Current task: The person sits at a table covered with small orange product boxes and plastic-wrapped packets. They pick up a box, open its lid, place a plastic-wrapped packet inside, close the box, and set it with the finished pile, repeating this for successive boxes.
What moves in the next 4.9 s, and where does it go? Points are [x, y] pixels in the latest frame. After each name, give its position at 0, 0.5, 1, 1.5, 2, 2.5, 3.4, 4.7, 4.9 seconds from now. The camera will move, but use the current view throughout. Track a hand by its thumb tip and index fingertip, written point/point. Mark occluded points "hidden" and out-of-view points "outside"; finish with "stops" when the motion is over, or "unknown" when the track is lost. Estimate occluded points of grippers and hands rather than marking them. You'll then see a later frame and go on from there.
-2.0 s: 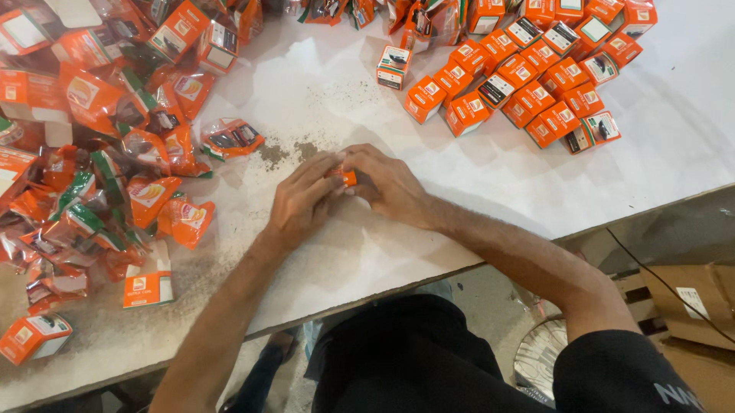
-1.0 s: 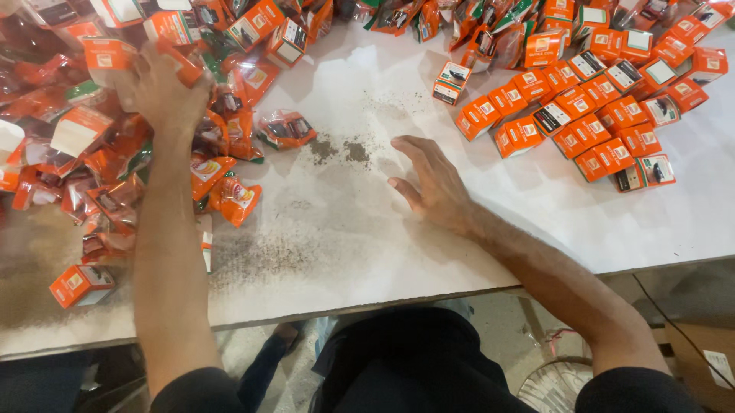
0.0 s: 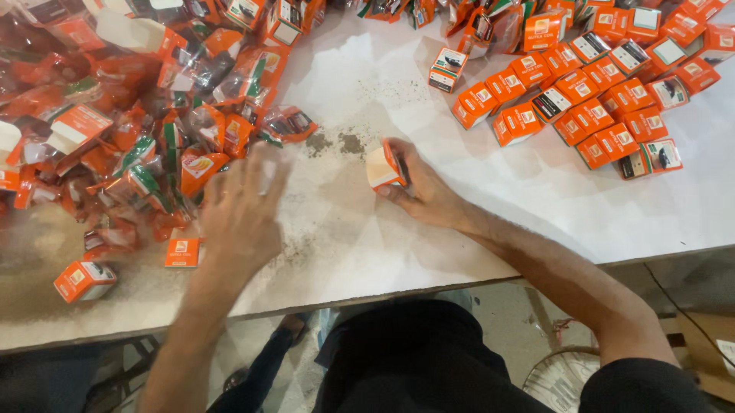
small orange product box: [387, 168] [379, 178] [385, 186] [375, 180] [371, 181] [379, 181] [382, 145] [540, 71] [540, 71]
small orange product box: [183, 251] [183, 251] [183, 251] [183, 251] [183, 251] [183, 251] [183, 251] [369, 163] [379, 163]
orange and clear plastic packet: [280, 192] [333, 189] [374, 199] [371, 176] [369, 181] hidden hidden hidden hidden
left hand: [263, 215]/[280, 173] [329, 194]/[325, 180] [373, 219]/[381, 180] [372, 175]/[351, 145] [355, 183]/[371, 168] [379, 195]/[378, 170] [358, 184]/[356, 164] [351, 203]/[348, 151] [291, 137]/[291, 101]
right hand: [378, 191]/[381, 142] [389, 194]/[373, 154] [382, 213]/[371, 167] [383, 206]/[378, 161] [383, 205]/[376, 175] [387, 197]/[394, 166] [381, 164]/[380, 115] [369, 195]/[374, 149] [389, 182]/[389, 143]

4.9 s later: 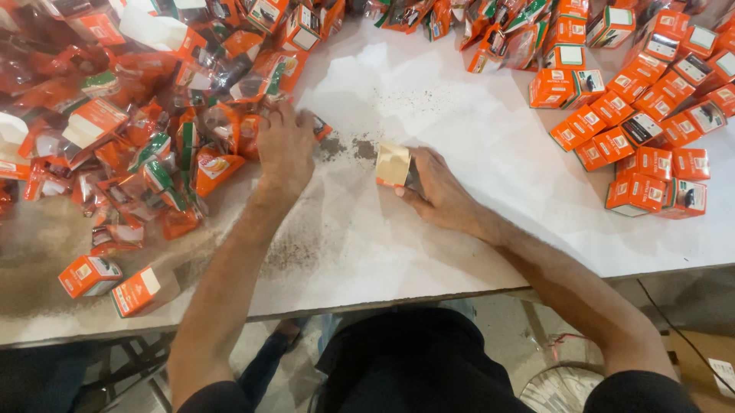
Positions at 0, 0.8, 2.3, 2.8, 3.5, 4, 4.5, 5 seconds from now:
small orange product box: [395, 170] [403, 184] [388, 183] [387, 182] [523, 76] stops
small orange product box: [163, 34] [163, 34] [163, 34] [163, 34] [150, 20] [378, 175] [400, 183] [391, 182]
orange and clear plastic packet: [312, 127] [392, 181] hidden hidden hidden hidden hidden hidden
orange and clear plastic packet: [246, 135] [246, 135] [246, 135] [246, 135] [246, 135] [251, 128] [384, 188] [388, 170]
left hand: [302, 141]/[304, 105] [392, 189]/[393, 167] [379, 194]/[384, 171] [383, 203]/[387, 183] [173, 45]/[175, 21] [268, 144]/[241, 120] [373, 200]/[380, 191] [376, 175]/[379, 162]
right hand: [399, 190]/[401, 152] [405, 197]/[394, 162] [395, 199]/[397, 173] [397, 200]/[388, 181] [402, 169]/[411, 123] [380, 200]/[379, 161] [390, 197]/[386, 166] [382, 203]/[385, 170]

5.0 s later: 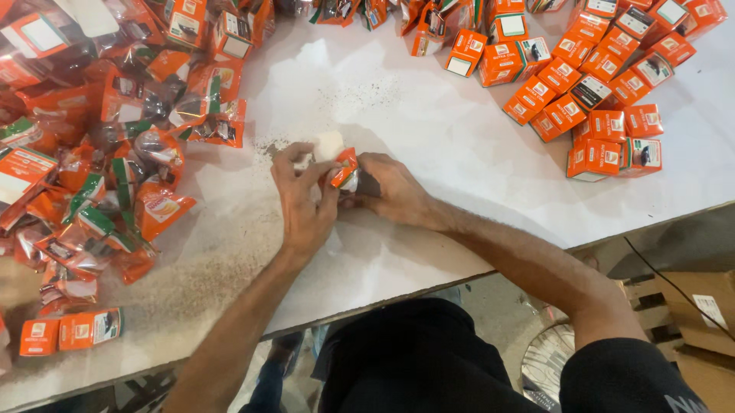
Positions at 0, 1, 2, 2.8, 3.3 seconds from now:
small orange product box: [350, 181] [330, 182] [342, 186] [392, 116] [431, 64]
small orange product box: [20, 178] [20, 178] [20, 178] [20, 178] [314, 195]
orange and clear plastic packet: [343, 171] [330, 184] hidden hidden hidden
left hand: [335, 177]/[335, 163] [324, 181]/[322, 176] [336, 201]/[336, 176] [260, 182]/[240, 151] [290, 202]/[302, 182]
right hand: [347, 204]/[344, 169] [351, 208]/[336, 169] [359, 200]/[351, 152] [375, 154]/[386, 102] [344, 199]/[327, 155]

